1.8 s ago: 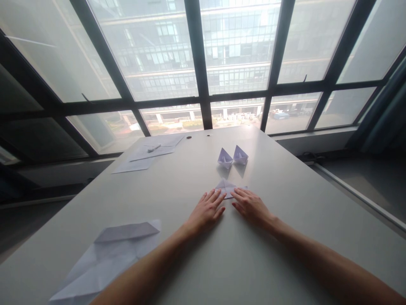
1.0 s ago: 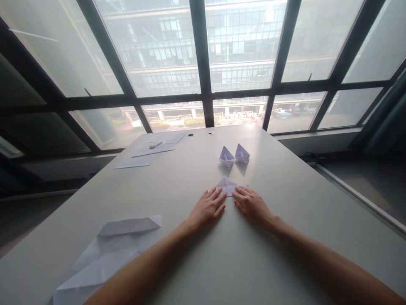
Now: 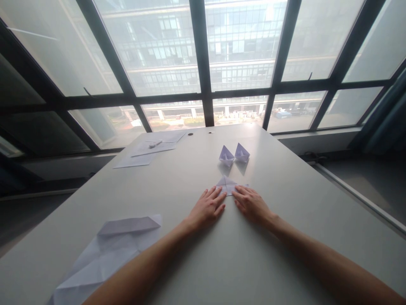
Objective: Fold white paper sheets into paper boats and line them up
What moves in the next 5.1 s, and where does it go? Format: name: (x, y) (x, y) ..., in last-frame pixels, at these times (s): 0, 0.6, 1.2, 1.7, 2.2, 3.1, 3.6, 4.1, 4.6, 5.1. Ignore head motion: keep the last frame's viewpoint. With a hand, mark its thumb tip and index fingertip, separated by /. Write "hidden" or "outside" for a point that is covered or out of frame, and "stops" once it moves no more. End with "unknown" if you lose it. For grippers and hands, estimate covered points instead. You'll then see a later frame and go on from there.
left hand: (224, 206)/(228, 193) (224, 206)/(227, 193) (223, 205)/(227, 193) (223, 205)/(225, 191) (221, 204)/(222, 189) (220, 204)/(225, 191) (220, 204)/(225, 191) (221, 204)/(227, 195) (220, 202)/(223, 186) (215, 197)/(215, 188)
right hand: (237, 200)/(231, 193) (237, 200)/(231, 193) (236, 200)/(231, 194) (236, 200)/(231, 194) (237, 200)/(232, 195) (237, 200)/(232, 195) (237, 200)/(232, 195) (240, 193)/(241, 185) (240, 196)/(240, 189) (240, 193)/(239, 189)

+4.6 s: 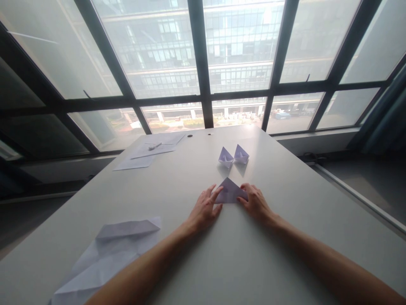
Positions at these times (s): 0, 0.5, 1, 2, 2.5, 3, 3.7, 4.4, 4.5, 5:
left hand: (220, 204)/(223, 188) (215, 199)/(214, 190) (213, 196)/(213, 194) (214, 198)/(216, 200) (212, 195)/(215, 191) (213, 197)/(216, 200) (212, 194)/(214, 191) (213, 191)/(216, 189) (214, 192)/(216, 190) (216, 195)/(218, 194)
right hand: (240, 197)/(240, 191) (240, 195)/(239, 190) (243, 191)/(241, 194) (242, 192)/(241, 195) (242, 192)/(241, 196) (242, 192)/(241, 195) (243, 191)/(241, 193) (246, 187)/(244, 190) (245, 188)/(244, 190) (242, 190)/(241, 192)

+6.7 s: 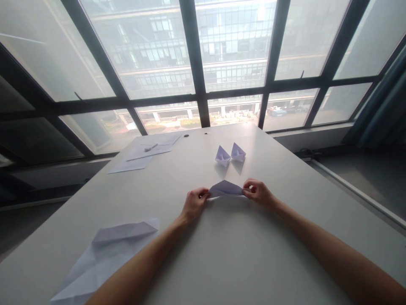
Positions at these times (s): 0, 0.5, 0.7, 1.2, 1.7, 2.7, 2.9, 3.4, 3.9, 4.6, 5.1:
white paper folded into a triangle: (226, 189) (226, 189) (226, 188) (225, 186) (225, 185) (225, 185) (225, 185) (224, 189) (224, 193) (225, 203) (226, 204)
left hand: (211, 193)/(214, 194) (210, 193)/(213, 195) (211, 193)/(212, 195) (210, 193)/(212, 196) (210, 193)/(213, 194) (211, 192)/(213, 192) (212, 192)/(213, 192) (210, 193)/(210, 187) (211, 199)/(217, 192) (220, 211)/(230, 200) (221, 211)/(229, 198)
right hand: (243, 192)/(246, 192) (245, 193)/(246, 194) (245, 194)/(246, 194) (241, 194)/(242, 192) (243, 193)/(240, 194) (244, 185)/(245, 188) (243, 186)/(245, 188) (244, 187)/(244, 189) (245, 189)/(243, 191) (233, 199)/(234, 190) (233, 199)/(232, 186)

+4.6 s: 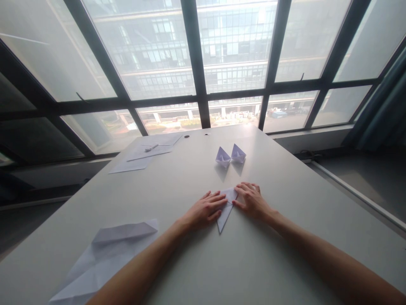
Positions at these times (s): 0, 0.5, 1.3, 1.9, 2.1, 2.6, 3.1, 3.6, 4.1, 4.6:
left hand: (220, 212)/(229, 201) (220, 212)/(229, 199) (221, 212)/(230, 200) (224, 221)/(230, 198) stops
right hand: (233, 200)/(234, 191) (232, 200)/(232, 187) (231, 202)/(232, 185) (223, 222)/(223, 192) unknown

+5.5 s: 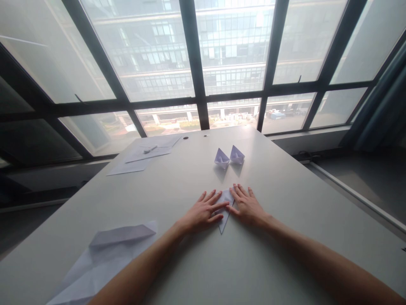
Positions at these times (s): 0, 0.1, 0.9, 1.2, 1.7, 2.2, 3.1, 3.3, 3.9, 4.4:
right hand: (226, 206)/(230, 189) (226, 206)/(230, 187) (227, 206)/(228, 189) (227, 205)/(229, 189) (227, 205)/(232, 187) (227, 205)/(232, 187) (227, 206)/(233, 187) (227, 205)/(233, 187) (229, 202)/(236, 186) (237, 194)/(239, 190)

